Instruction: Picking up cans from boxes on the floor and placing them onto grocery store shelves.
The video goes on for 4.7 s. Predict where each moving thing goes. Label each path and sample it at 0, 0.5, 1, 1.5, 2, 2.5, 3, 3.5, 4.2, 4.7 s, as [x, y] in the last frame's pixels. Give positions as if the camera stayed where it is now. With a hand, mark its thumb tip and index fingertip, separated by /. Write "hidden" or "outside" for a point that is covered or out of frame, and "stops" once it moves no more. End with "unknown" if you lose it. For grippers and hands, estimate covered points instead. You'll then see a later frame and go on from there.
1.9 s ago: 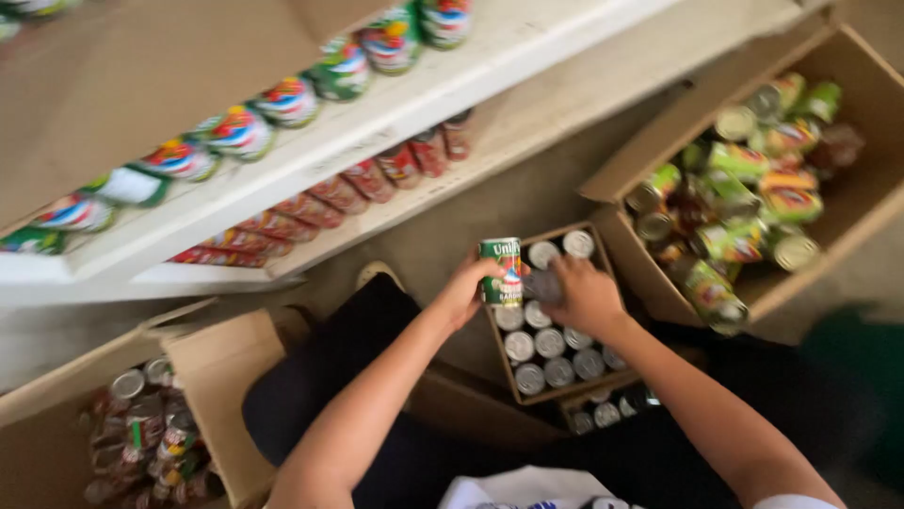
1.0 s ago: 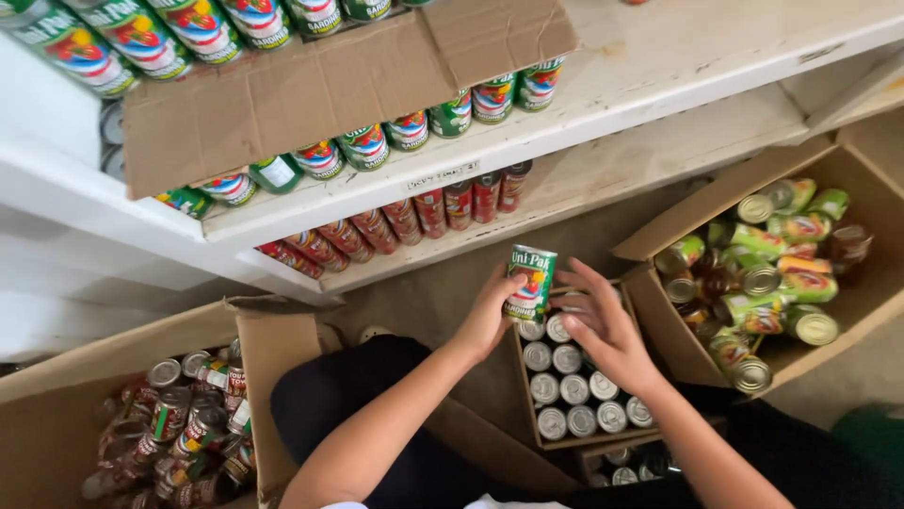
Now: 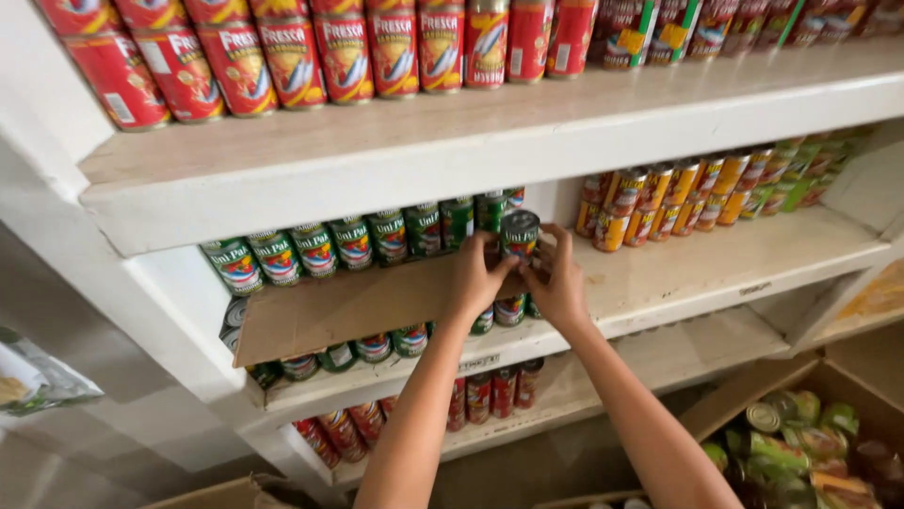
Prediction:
green Uni-Pak sardine can: [518, 239] [523, 226] [525, 226] [525, 220] [523, 222] [535, 226] stops
green Uni-Pak sardine can: outside outside outside outside outside outside outside outside outside [614, 472]
left hand: [515, 258]/[493, 237] [520, 277]/[496, 229] [530, 288]/[503, 240] [539, 293]/[507, 239] [541, 299]/[508, 244] [538, 294]/[513, 238] [616, 505]/[634, 465] outside outside [621, 505]/[592, 456]
right hand: [523, 265]/[547, 225] [523, 248]/[540, 231] [522, 250]/[542, 232] [527, 242]/[531, 221] [530, 244]/[533, 224] [551, 243]/[562, 219] [635, 495]/[638, 474] outside outside/[634, 508] outside/[630, 446]

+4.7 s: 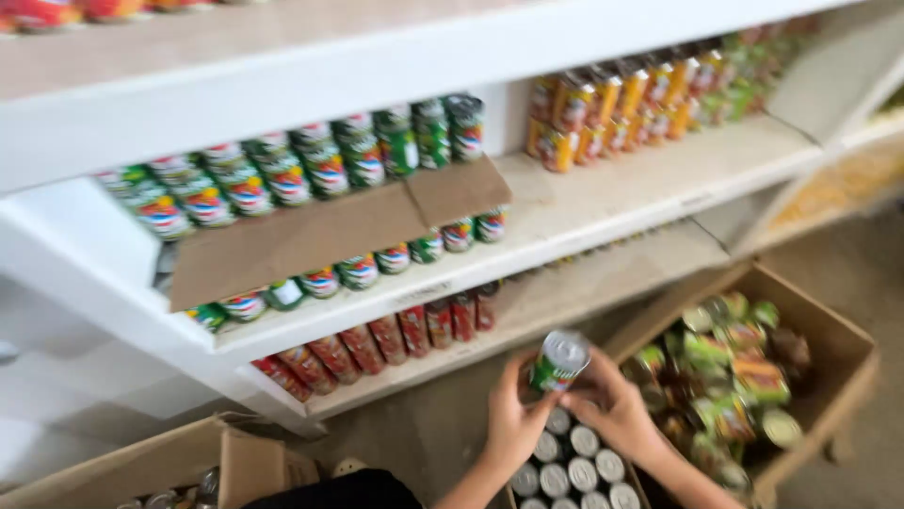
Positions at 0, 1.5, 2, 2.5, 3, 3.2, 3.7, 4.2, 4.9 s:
green Uni-Pak sardine can: [558, 363] [468, 108] [468, 111] stops
left hand: [564, 390]/[540, 353] [494, 169]/[461, 114] [493, 169]/[461, 117] [493, 168]/[461, 119] [535, 237]/[533, 212] [553, 396]/[556, 375] outside/[557, 493] outside/[585, 494] [555, 432]/[559, 406]
right hand: [565, 397]/[577, 343] [476, 110]/[478, 98] [474, 113]/[478, 101] [475, 121]/[486, 93] [577, 232]/[578, 194] [603, 365]/[592, 335] outside/[584, 492] outside/[594, 499] [595, 494]/[583, 443]

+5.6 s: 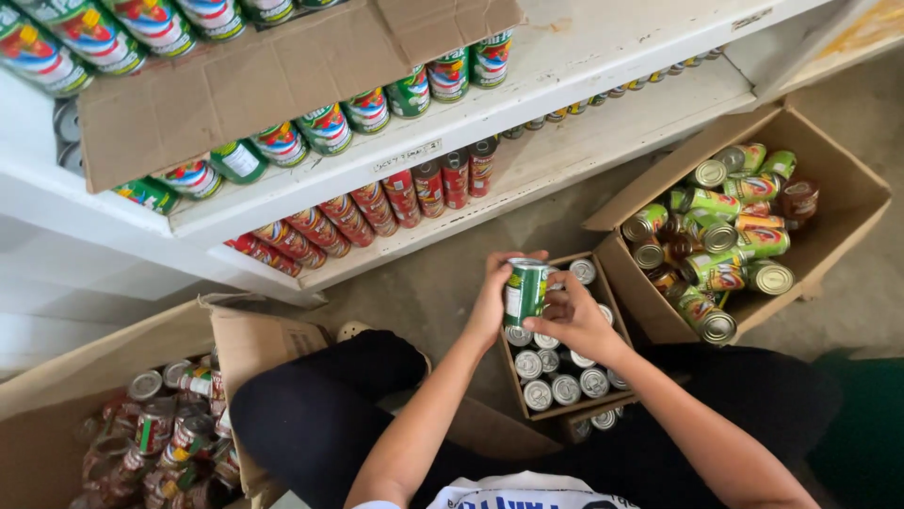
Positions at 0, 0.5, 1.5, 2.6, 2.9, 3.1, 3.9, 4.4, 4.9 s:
green Uni-Pak sardine can: [525, 293] [504, 276] [116, 91] [19, 82] [24, 82] [24, 78] [2, 98] stops
left hand: [504, 267]/[520, 256] [485, 262]/[516, 260] [205, 155]/[149, 123] [190, 150]/[70, 135] [198, 153]/[80, 135] [200, 153]/[81, 133] [424, 229]/[396, 179] [511, 331]/[521, 307] [514, 346]/[522, 327]
right hand: [529, 323]/[541, 285] [530, 304]/[537, 269] [224, 132]/[230, 63] [110, 121]/[95, 61] [122, 119]/[100, 59] [122, 118]/[101, 58] [433, 201]/[427, 176] [561, 321]/[558, 308] [555, 341]/[543, 308]

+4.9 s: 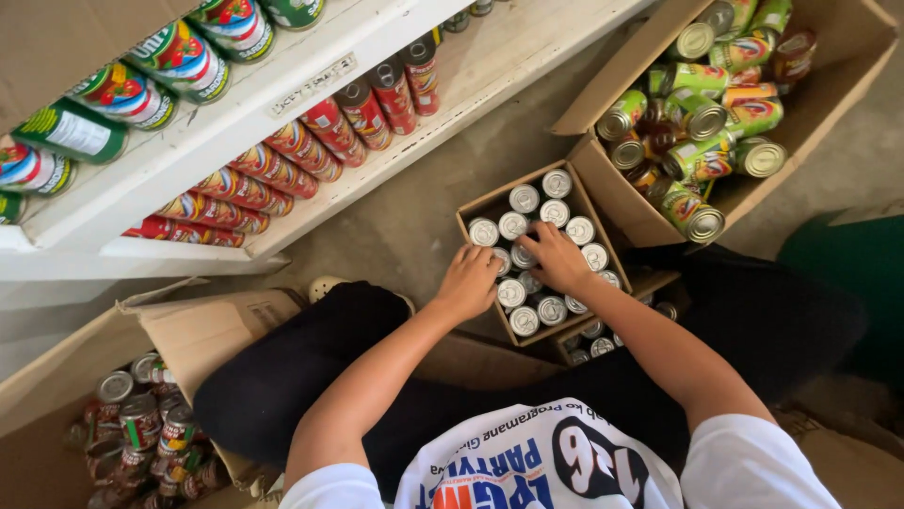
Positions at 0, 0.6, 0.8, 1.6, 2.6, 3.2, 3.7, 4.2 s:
green Uni-Pak sardine can: [524, 254] [535, 249] [529, 243] [520, 215] outside outside outside outside
left hand: [492, 285]/[498, 265] [503, 280]/[508, 251] [525, 277]/[512, 232] [506, 242]/[530, 256] outside outside outside outside
right hand: [536, 273]/[519, 241] [535, 269]/[529, 238] [537, 240]/[540, 215] [540, 241]/[531, 197] outside outside stops

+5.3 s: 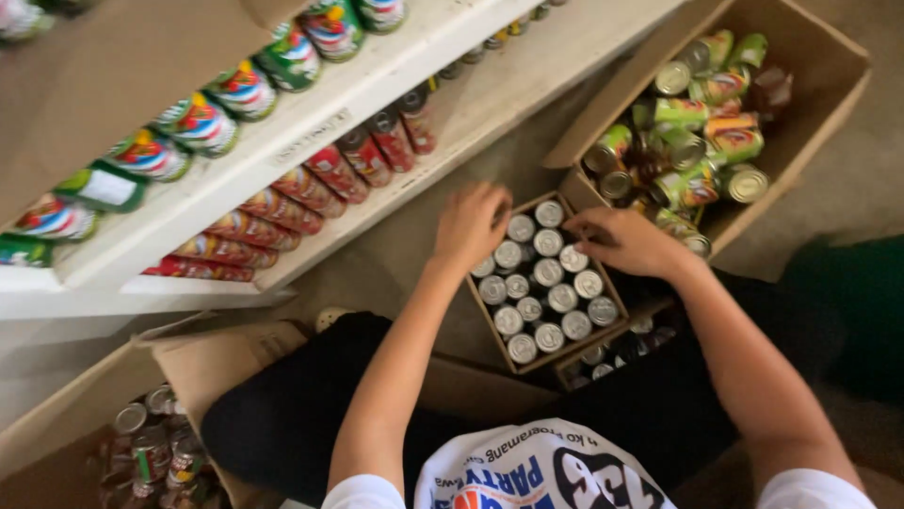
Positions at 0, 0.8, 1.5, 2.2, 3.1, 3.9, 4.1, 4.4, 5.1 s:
green Uni-Pak sardine can: hidden [524, 242] [488, 174] outside outside outside outside stops
left hand: [506, 213]/[503, 204] [513, 232]/[517, 206] [493, 217]/[449, 138] outside outside outside [360, 17]/outside [504, 253]/[501, 230] [530, 302]/[542, 277]
right hand: [579, 247]/[570, 225] [529, 287]/[525, 241] [512, 215]/[500, 161] outside outside outside [502, 55]/outside [574, 235]/[553, 211] [566, 287]/[556, 267]

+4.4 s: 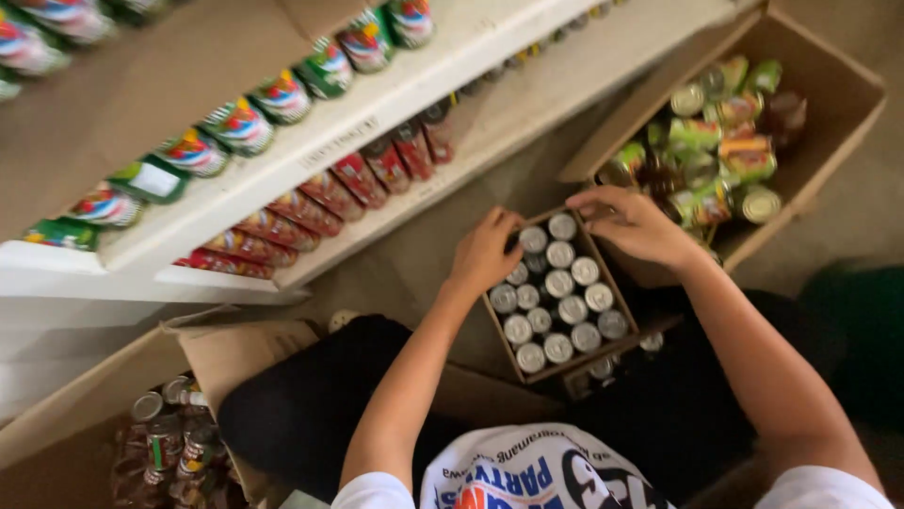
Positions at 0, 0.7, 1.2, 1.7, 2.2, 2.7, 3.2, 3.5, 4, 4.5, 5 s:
green Uni-Pak sardine can: hidden hidden [535, 255] [540, 238] [533, 219] [472, 109] outside outside outside outside outside
left hand: [523, 243]/[521, 220] [544, 297]/[557, 272] [517, 251]/[517, 230] [517, 235]/[517, 212] [511, 247]/[508, 210] [476, 164]/[431, 97] outside outside outside outside outside
right hand: [592, 228]/[573, 204] [581, 279]/[572, 260] [554, 296]/[549, 230] [540, 263]/[545, 220] [547, 264]/[550, 201] [492, 168]/[503, 83] outside outside outside outside outside

